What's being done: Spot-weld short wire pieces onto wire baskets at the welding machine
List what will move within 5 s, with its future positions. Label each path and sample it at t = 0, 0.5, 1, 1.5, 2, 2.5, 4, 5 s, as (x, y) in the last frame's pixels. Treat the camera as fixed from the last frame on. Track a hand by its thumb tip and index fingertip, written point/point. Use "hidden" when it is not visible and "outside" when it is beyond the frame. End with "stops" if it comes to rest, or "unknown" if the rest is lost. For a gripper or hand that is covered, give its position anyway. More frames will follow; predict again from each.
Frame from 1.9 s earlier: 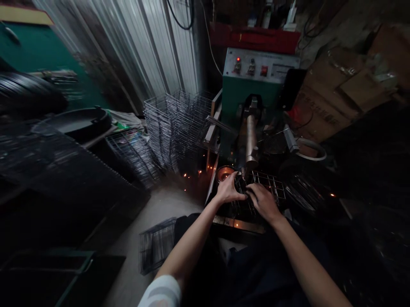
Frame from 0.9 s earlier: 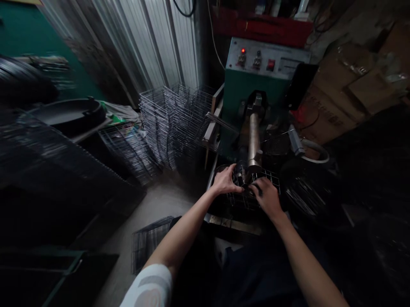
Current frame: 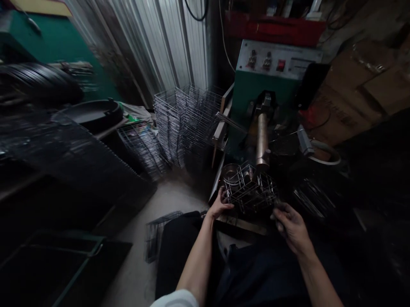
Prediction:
wire basket: (249, 189) (249, 224) (273, 212) (270, 202) (269, 200) (262, 192) (239, 190) (270, 207)
left hand: (234, 205)/(226, 184) (233, 231)/(232, 206) (254, 221)/(250, 199) (253, 209)/(249, 189) (252, 206)/(248, 187) (251, 195)/(247, 177) (223, 205)/(213, 181) (251, 216)/(250, 196)
right hand: (273, 210)/(275, 209) (272, 231)/(263, 227) (265, 222)/(252, 211) (260, 207)/(250, 201) (259, 203)/(251, 198) (258, 190)/(257, 189) (270, 221)/(260, 205) (264, 218)/(251, 207)

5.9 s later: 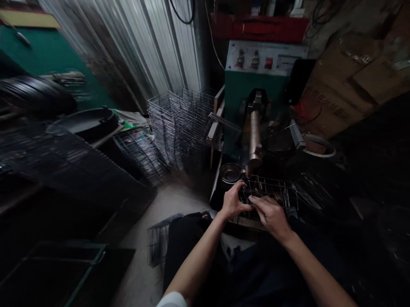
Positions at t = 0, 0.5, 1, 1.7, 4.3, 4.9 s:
wire basket: (266, 197) (264, 195) (258, 188) (256, 181) (258, 184) (252, 197)
bunch of short wire pieces: hidden hidden hidden hidden (336, 219) (258, 204)
left hand: (250, 206)/(247, 187) (250, 201)/(246, 184) (247, 191)/(244, 174) (249, 183)/(242, 167) (245, 188)/(242, 166) (233, 213)/(228, 182)
right hand: (257, 205)/(247, 199) (255, 200)/(246, 194) (253, 186)/(252, 182) (255, 179)/(254, 170) (335, 220)/(330, 220) (259, 208)/(253, 202)

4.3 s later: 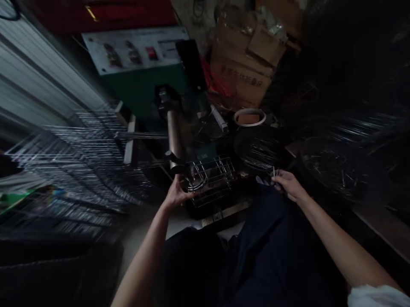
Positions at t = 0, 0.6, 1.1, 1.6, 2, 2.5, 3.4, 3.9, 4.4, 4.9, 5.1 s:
wire basket: (210, 180) (205, 198) (201, 199) (197, 195) (193, 190) (191, 181) (190, 179) (201, 208) (201, 216) (204, 207) (205, 204)
bunch of short wire pieces: (274, 175) (211, 203) (207, 202) hidden hidden hidden hidden (222, 197) hidden hidden hidden
left hand: (198, 193)/(187, 172) (195, 225)/(177, 197) (191, 226)/(174, 199) (188, 219)/(170, 195) (185, 209)/(169, 187) (182, 199)/(169, 177) (184, 202)/(165, 179) (186, 226)/(177, 197) (203, 223)/(187, 190) (201, 220)/(182, 190) (201, 218)/(181, 190)
right hand: (273, 177)/(273, 177) (213, 206)/(206, 204) (211, 204)/(201, 204) (203, 198)/(200, 198) (198, 187)/(203, 187) (199, 178)/(200, 181) (200, 178)/(197, 181) (213, 197)/(219, 193) (205, 219)/(204, 222) (210, 210)/(204, 211) (214, 210)/(203, 210)

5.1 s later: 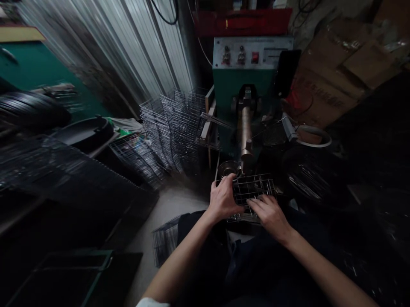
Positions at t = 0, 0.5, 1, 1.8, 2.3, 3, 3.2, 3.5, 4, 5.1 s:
wire basket: (250, 197) (247, 187) (242, 182) (241, 175) (240, 179) (249, 200) (249, 196) (248, 193) (247, 188) (241, 175)
bunch of short wire pieces: hidden hidden hidden (284, 183) (278, 193) hidden hidden hidden hidden hidden
left hand: (242, 207)/(236, 175) (242, 197)/(235, 167) (242, 183)/(232, 158) (227, 198)/(216, 168) (225, 200)/(215, 177) (242, 210)/(237, 178) (242, 207)/(237, 176) (241, 203)/(236, 173) (242, 196)/(236, 167) (233, 180)/(225, 147)
right hand: (256, 207)/(246, 201) (255, 196)/(244, 192) (248, 181)/(250, 183) (279, 182)/(283, 181) (275, 197)/(280, 196) (252, 209)/(245, 203) (256, 207)/(245, 201) (255, 203)/(244, 198) (254, 196)/(244, 192) (258, 175)/(254, 176)

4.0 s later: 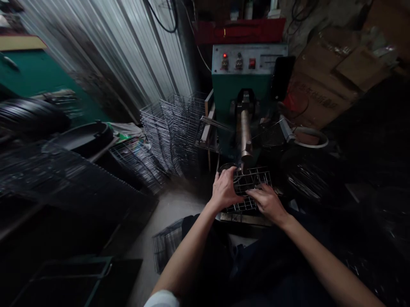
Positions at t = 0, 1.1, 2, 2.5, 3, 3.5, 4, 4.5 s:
wire basket: (247, 188) (242, 176) (245, 214) (249, 197) (249, 195) (248, 189) (245, 182) (245, 178)
left hand: (243, 197)/(236, 168) (234, 181)/(225, 149) (241, 219)/(236, 178) (242, 207)/(236, 166) (244, 204)/(233, 164) (243, 197)/(232, 158) (244, 186)/(232, 150) (240, 177)/(233, 143)
right hand: (255, 197)/(245, 192) (258, 175)/(254, 176) (247, 217)/(245, 219) (254, 207)/(247, 201) (254, 202)/(247, 200) (252, 195)/(245, 193) (250, 183)/(250, 181) (251, 173)/(251, 174)

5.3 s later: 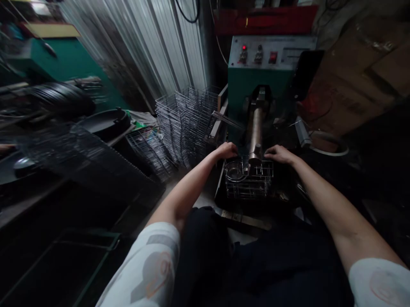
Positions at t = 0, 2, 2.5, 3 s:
wire basket: (249, 177) hidden hidden (262, 240)
small stack of rectangular wire frames: hidden (157, 234) (167, 230) (173, 233)
left hand: (235, 156)/(238, 156) (165, 223)/(158, 224) (178, 228)/(174, 228) (189, 163)/(185, 158)

